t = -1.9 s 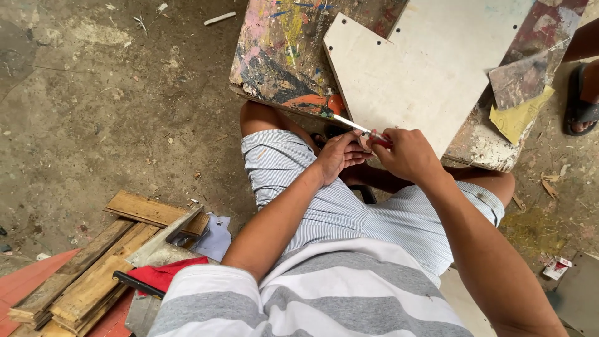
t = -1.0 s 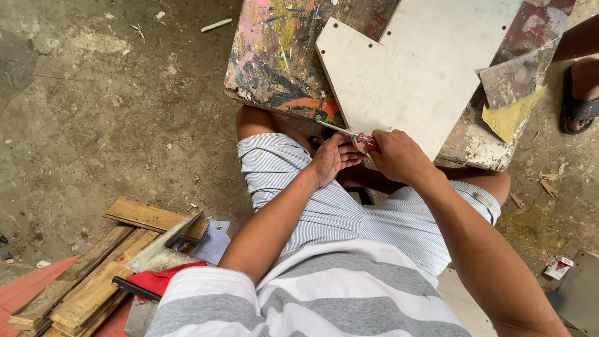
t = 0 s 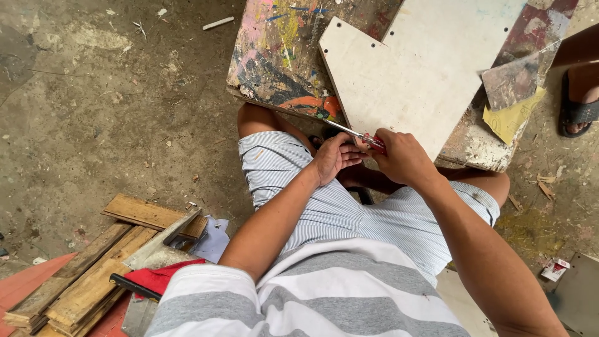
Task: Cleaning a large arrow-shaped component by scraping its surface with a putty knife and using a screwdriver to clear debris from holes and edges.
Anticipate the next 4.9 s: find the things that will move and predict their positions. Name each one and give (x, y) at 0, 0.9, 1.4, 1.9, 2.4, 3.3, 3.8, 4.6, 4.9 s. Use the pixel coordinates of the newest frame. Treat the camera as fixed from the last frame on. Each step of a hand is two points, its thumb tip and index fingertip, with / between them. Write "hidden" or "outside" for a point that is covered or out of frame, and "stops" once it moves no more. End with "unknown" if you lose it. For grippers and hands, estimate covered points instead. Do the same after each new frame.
red-handled screwdriver: (364, 138) (366, 137) (367, 137) (365, 142) (369, 137) (368, 143) (368, 147) (383, 134) (377, 135)
left hand: (352, 131)/(361, 141) (353, 132)/(356, 141) (354, 132)/(357, 140) (355, 132)/(359, 140) (354, 132)/(358, 140) (355, 133)/(357, 141) (355, 132)/(356, 140) (365, 138)/(360, 147) (364, 137)/(358, 146)

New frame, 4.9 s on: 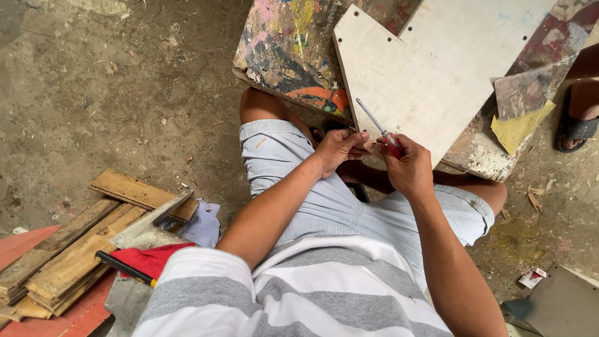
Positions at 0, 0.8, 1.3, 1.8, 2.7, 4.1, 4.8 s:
red-handled screwdriver: (385, 134) (377, 137) (378, 133) (419, 150) (415, 157) (398, 151) (406, 152)
left hand: (370, 134)/(363, 143) (368, 135)/(361, 142) (370, 134)/(363, 142) (368, 136)/(367, 141) (373, 153)/(376, 143) stops
right hand: (375, 145)/(378, 141) (377, 151)/(383, 151) (369, 146)/(376, 143) (423, 161)/(423, 144) (415, 165)/(417, 151) (405, 163)/(404, 150) (400, 164)/(412, 141)

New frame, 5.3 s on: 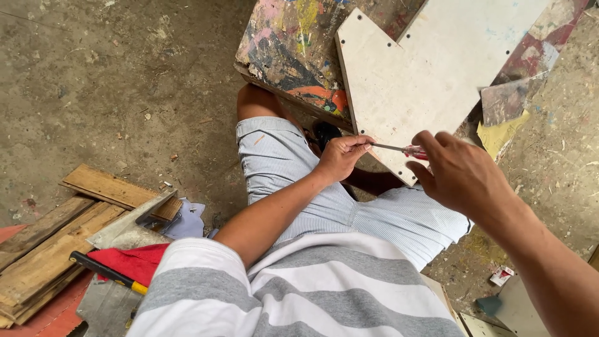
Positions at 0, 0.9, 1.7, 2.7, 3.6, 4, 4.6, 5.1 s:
red-handled screwdriver: (409, 151) (401, 146) (397, 147) (410, 150) (399, 146) stops
left hand: (369, 148)/(375, 141) (369, 148)/(376, 142) (366, 144)/(373, 139) (367, 144)/(374, 137) (364, 144)/(362, 113) stops
right hand: (410, 166)/(419, 146) (406, 149)/(423, 153) (402, 148)/(423, 155) (419, 160)/(426, 148) (420, 158)/(411, 143) (413, 155)/(414, 144) (406, 139)/(422, 155) (400, 151)/(417, 127)

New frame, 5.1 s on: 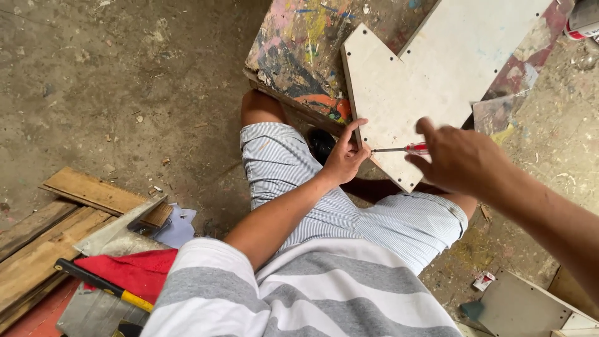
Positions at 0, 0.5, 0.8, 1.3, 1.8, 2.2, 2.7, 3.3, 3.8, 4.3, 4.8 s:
red-handled screwdriver: (408, 149) (403, 152) (407, 154) (403, 152) (395, 151) (399, 154) (399, 156) (404, 152) (400, 153) (407, 159) (399, 151)
left hand: (368, 152)/(367, 121) (368, 152)/(366, 121) (368, 151)/(367, 122) (369, 152)/(368, 122) (368, 152)/(351, 139) (366, 145)/(355, 141) (365, 143)/(351, 144) (364, 144)/(349, 147) stops
right hand: (408, 157)/(422, 135) (440, 164)/(410, 150) (405, 164)/(415, 150) (430, 169)/(415, 148) (424, 165)/(405, 146) (456, 167)/(409, 149) (410, 169)/(428, 181) (423, 171)/(411, 147) (443, 168)/(412, 143) (414, 163)/(423, 175) (445, 168)/(405, 144)

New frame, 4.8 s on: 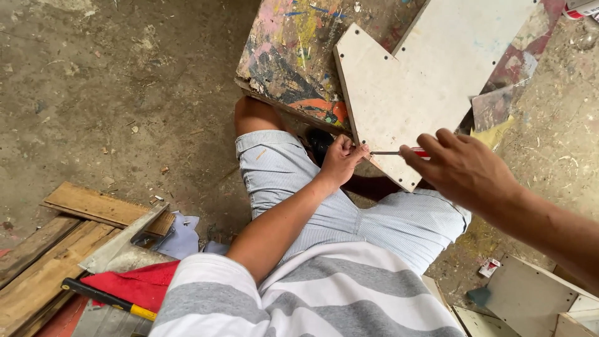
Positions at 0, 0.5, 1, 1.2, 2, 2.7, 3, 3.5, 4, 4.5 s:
right hand: (448, 168)/(406, 146) (410, 152)/(409, 160) (416, 171)/(421, 156) (444, 176)/(410, 155) (443, 164)/(402, 150) (408, 154)/(413, 155) (410, 168)/(419, 164) (401, 151)/(415, 157) (408, 151)/(417, 155) (404, 163)/(411, 147)

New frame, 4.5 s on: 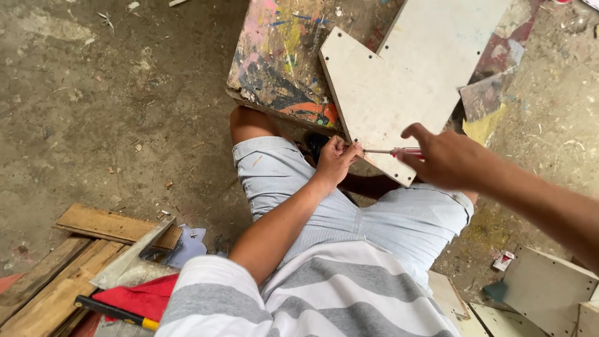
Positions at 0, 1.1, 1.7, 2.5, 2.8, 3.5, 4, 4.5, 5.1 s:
red-handled screwdriver: (394, 152) (389, 154) (395, 149) (393, 150) (388, 153) (379, 152) (375, 150) (377, 149) (381, 150)
right hand: (396, 157)/(403, 140) (400, 168)/(410, 161) (403, 147)/(407, 145) (396, 150)/(401, 155) (431, 166)/(394, 149) (404, 166)/(393, 156) (401, 162)/(390, 158) (403, 161)/(397, 162) (391, 161)/(388, 148)

